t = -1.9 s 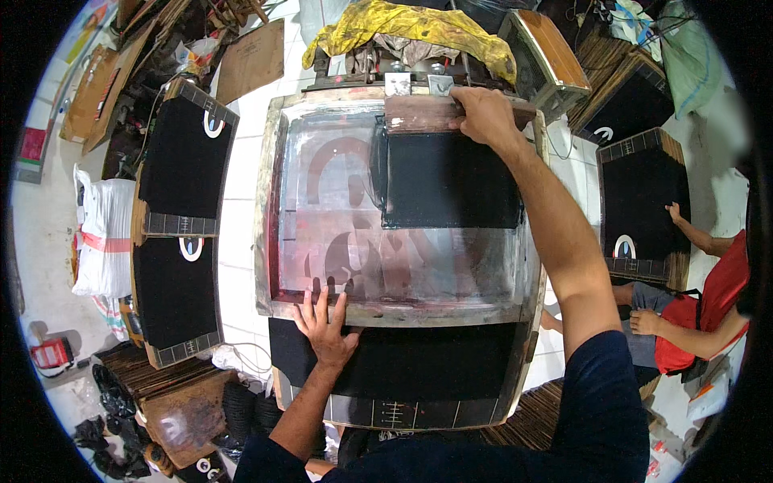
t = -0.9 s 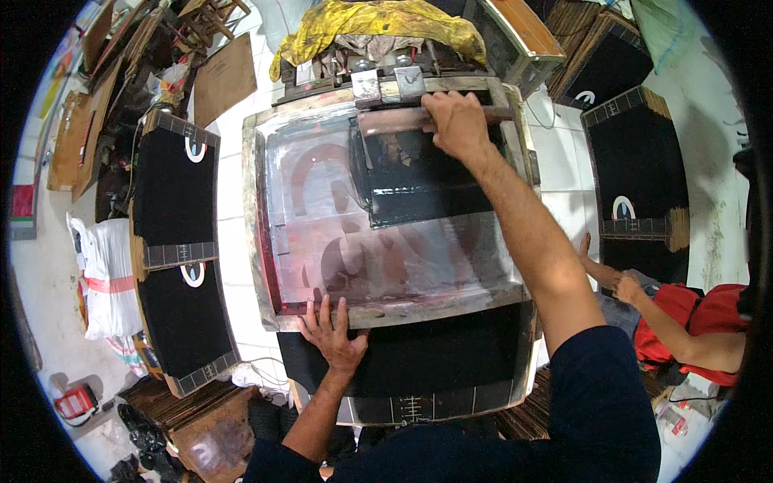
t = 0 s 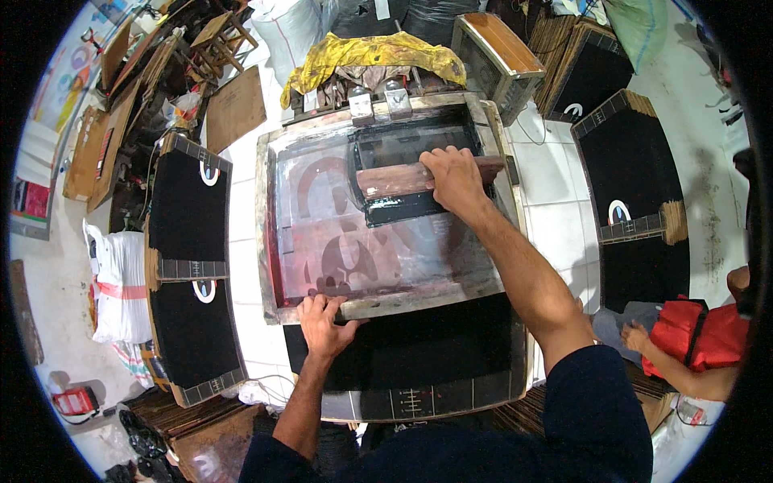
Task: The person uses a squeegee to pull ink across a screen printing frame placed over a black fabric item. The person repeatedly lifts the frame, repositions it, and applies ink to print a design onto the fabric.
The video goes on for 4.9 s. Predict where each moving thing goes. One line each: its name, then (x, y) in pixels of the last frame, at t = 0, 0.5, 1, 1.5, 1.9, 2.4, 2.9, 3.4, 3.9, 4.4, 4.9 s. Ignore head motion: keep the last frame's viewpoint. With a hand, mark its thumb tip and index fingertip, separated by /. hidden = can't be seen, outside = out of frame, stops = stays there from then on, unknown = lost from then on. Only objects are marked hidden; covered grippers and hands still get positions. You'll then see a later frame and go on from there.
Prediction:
wooden squeegee: (430, 176) (413, 116) (409, 106) stops
screen printing frame: (386, 208) (387, 209) (385, 213) (315, 73) (310, 34) (325, 32) (325, 36) (317, 45) (311, 37) (291, 55) (299, 49)
board with black fabric: hidden hidden hidden hidden hidden (216, 337) (197, 338) (392, 288) stops
left hand: (358, 318)/(344, 301) (353, 324)/(343, 304) (363, 324)/(328, 294) (312, 361)/(313, 362) (355, 384)/(353, 385) (192, 410)/(195, 411) (176, 447)/(185, 451) (316, 376)/(301, 379) (317, 381)/(298, 383) (313, 374)/(294, 378) (311, 375)/(291, 375)
right hand: (436, 181)/(429, 169) (412, 131)/(407, 105) (422, 283)/(437, 251) outside outside outside outside outside outside outside outside

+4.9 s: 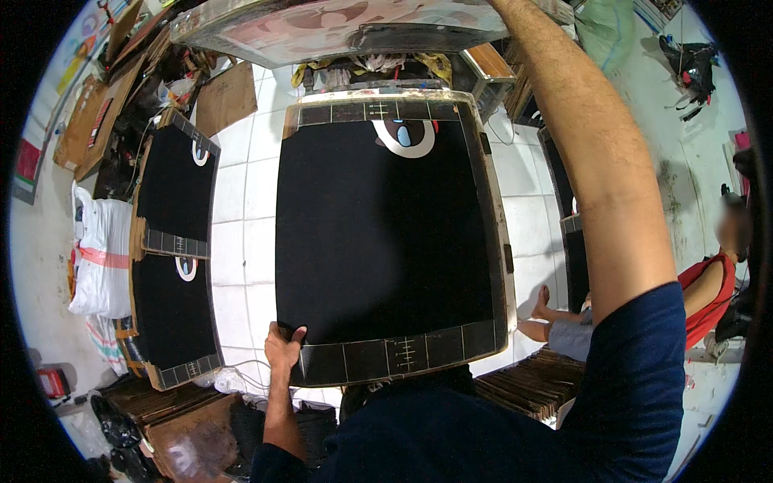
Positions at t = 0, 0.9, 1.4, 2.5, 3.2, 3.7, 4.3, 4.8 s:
wooden squeegee: (414, 81) (414, 81) (414, 81) (414, 81) (410, 96) (420, 137) (418, 127) (426, 157)
screen printing frame: (356, 24) (348, 32) (339, 50) (385, 161) (380, 176) (379, 174) (379, 177) (382, 167)
board with black fabric: (389, 239) (391, 236) (389, 237) (404, 245) stops
left hand: (305, 327)/(284, 329) (306, 325)/(285, 329) (305, 323)/(284, 328) (275, 236)/(300, 234) (370, 268)/(354, 241) (371, 265)/(355, 239) (370, 267)/(353, 240) (366, 260)/(354, 238)
right hand: outside outside outside (424, 192)/(431, 173) (414, 108)/(410, 94) (424, 152)/(420, 137) (421, 140)/(417, 127) (427, 157)/(422, 150)

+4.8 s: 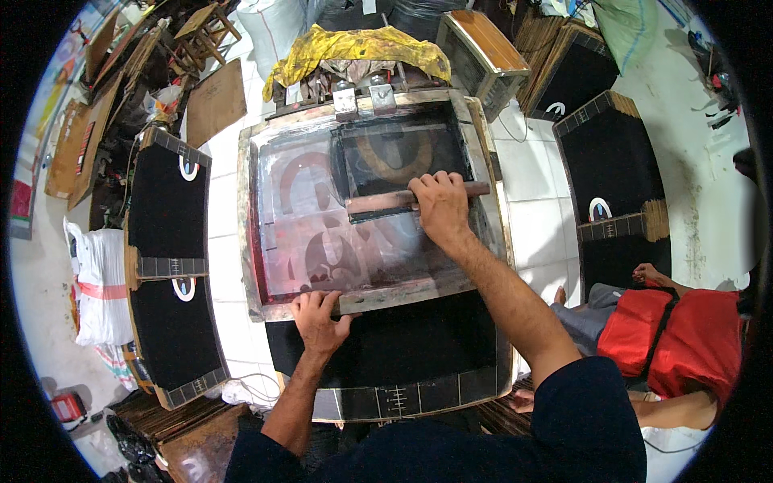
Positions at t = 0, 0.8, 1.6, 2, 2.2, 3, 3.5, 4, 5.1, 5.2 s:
wooden squeegee: (418, 199) (396, 105) (372, 93) stops
screen printing frame: (367, 203) (365, 208) (308, 148) (323, 58) (308, 50) (305, 40) (311, 41) (309, 53) (308, 38) (300, 33)
board with black fabric: hidden hidden hidden hidden hidden (256, 322) (124, 373) (239, 337) (381, 277) (381, 271)
left hand: (353, 313)/(337, 291) (348, 318)/(336, 297) (228, 308)/(204, 304) (340, 384)/(340, 381) (337, 387)/(332, 385) (246, 375)/(248, 380) (145, 477)/(152, 478) (212, 432)/(227, 445) (300, 363)/(277, 364) (301, 361)/(278, 364)
right hand: (421, 193)/(415, 185) (394, 114)/(391, 89) (408, 72)/(439, 73) outside outside outside outside outside outside outside

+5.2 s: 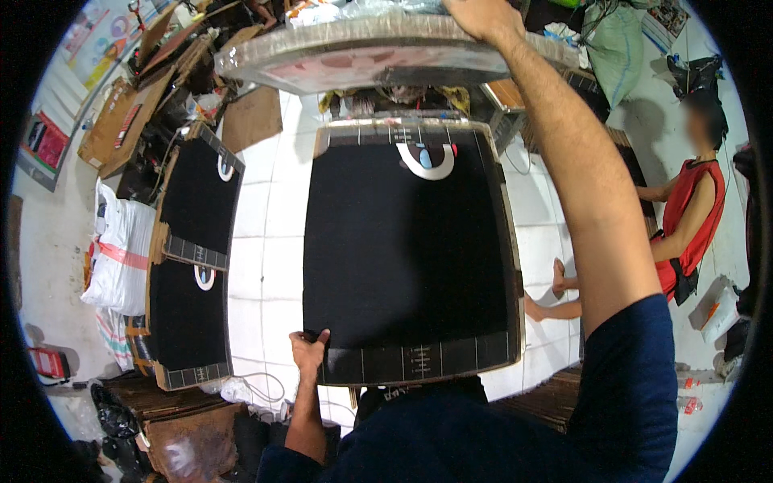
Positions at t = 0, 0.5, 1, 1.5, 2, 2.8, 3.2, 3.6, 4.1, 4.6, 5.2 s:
wooden squeegee: (438, 87) (438, 87) (438, 87) (433, 100) (438, 132) (444, 164) (448, 168) (445, 170) (425, 123) (429, 95) hidden
screen printing frame: (389, 56) (408, 137) (400, 194) (401, 201) (400, 199) (400, 201) (405, 192) (404, 194) (401, 194) (397, 153) (398, 65)
board with black fabric: (408, 251) (422, 282) stops
left hand: (327, 332)/(302, 335) (295, 229)/(297, 217) (356, 272)/(345, 278) (391, 290)/(375, 259) (395, 284)/(377, 257) (396, 284)/(376, 256) (382, 276)/(375, 259) (388, 276)/(377, 257) (387, 277)/(377, 258) (397, 224)/(371, 199) (352, 363)/(354, 367)
right hand: (450, 3)/(469, 8) (453, 119)/(462, 126) (436, 158)/(443, 131) (430, 136)/(430, 124) (440, 176)/(439, 165) (447, 195)/(441, 184) (446, 182)/(442, 172) (447, 179)/(441, 167) (427, 129)/(426, 109) (449, 176)/(461, 159) (460, 17)/(477, 31)

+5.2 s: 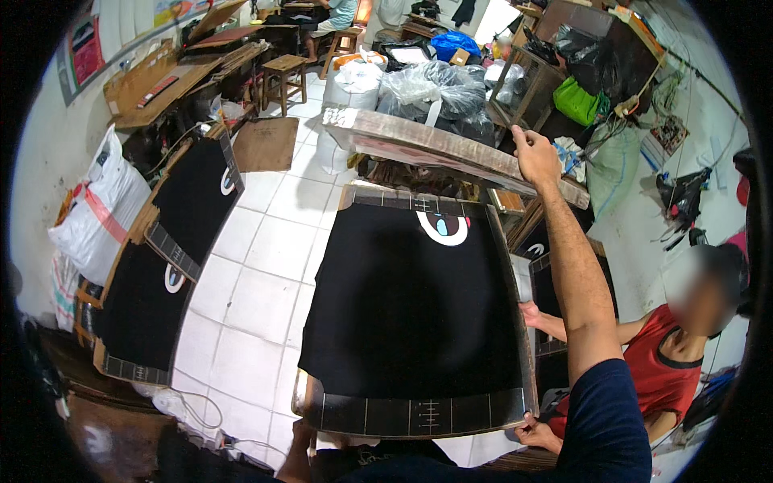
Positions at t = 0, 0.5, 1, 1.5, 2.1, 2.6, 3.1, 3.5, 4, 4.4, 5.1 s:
screen printing frame: (449, 151) (444, 135) (439, 137) (440, 144) (445, 145) (448, 143) (437, 141) (434, 149) (435, 146) (433, 149) (458, 173)
board with black fabric: hidden hidden (279, 331) (130, 317) (340, 331) (401, 327) (400, 319) (402, 321) (402, 323) (404, 322) (401, 373)
left hand: (309, 413)/(309, 417) (315, 414)/(309, 418) (241, 375)/(240, 382) unknown
right hand: (515, 128)/(519, 141) (518, 118)/(520, 133) (515, 116)/(520, 127) (510, 117)/(518, 117) (513, 122)/(519, 123) (515, 113)/(525, 124) (517, 93)/(534, 99) (513, 94)/(529, 104) (515, 93)/(530, 98) (514, 90)/(526, 91) (505, 149)/(509, 157)

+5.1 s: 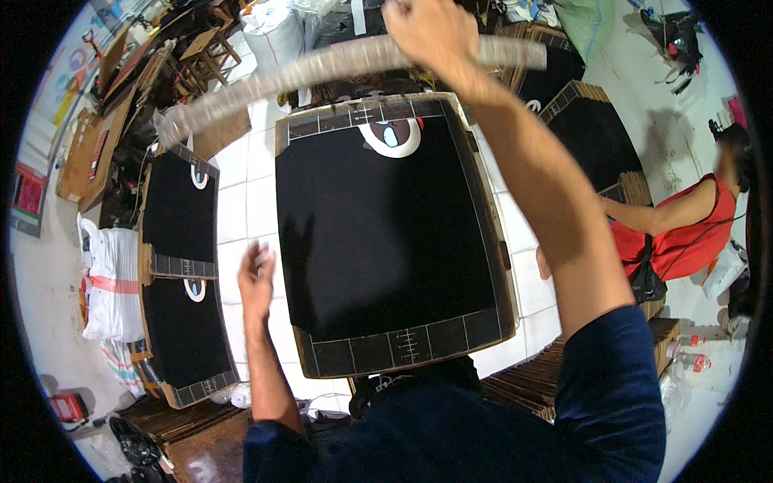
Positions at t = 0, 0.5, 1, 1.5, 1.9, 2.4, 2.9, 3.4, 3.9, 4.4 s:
wooden squeegee: hidden (388, 98) (391, 106) (400, 133) (389, 102) (409, 156) (407, 136) (389, 106) (392, 93) (392, 93)
screen printing frame: (350, 66) (368, 177) (370, 182) (370, 183) (368, 186) (369, 182) (373, 178) (371, 178) (375, 170) (335, 74)
left hand: (272, 258)/(257, 248) (305, 265)/(320, 276) (372, 277)/(353, 251) (369, 278)/(357, 252) (366, 282)/(356, 255) (367, 274)/(357, 248) (366, 263)/(355, 243) (364, 267)/(355, 246) (370, 256)/(351, 235) (272, 327)/(267, 326)
right hand: (392, 13)/(411, 19) (407, 166)/(412, 136) (394, 116)/(390, 103) (404, 144)/(401, 132) (392, 113)/(390, 103) (415, 170)/(409, 160) (413, 147)/(406, 133) (392, 114)/(389, 102) (410, 207)/(419, 183) (398, 12)/(416, 14)

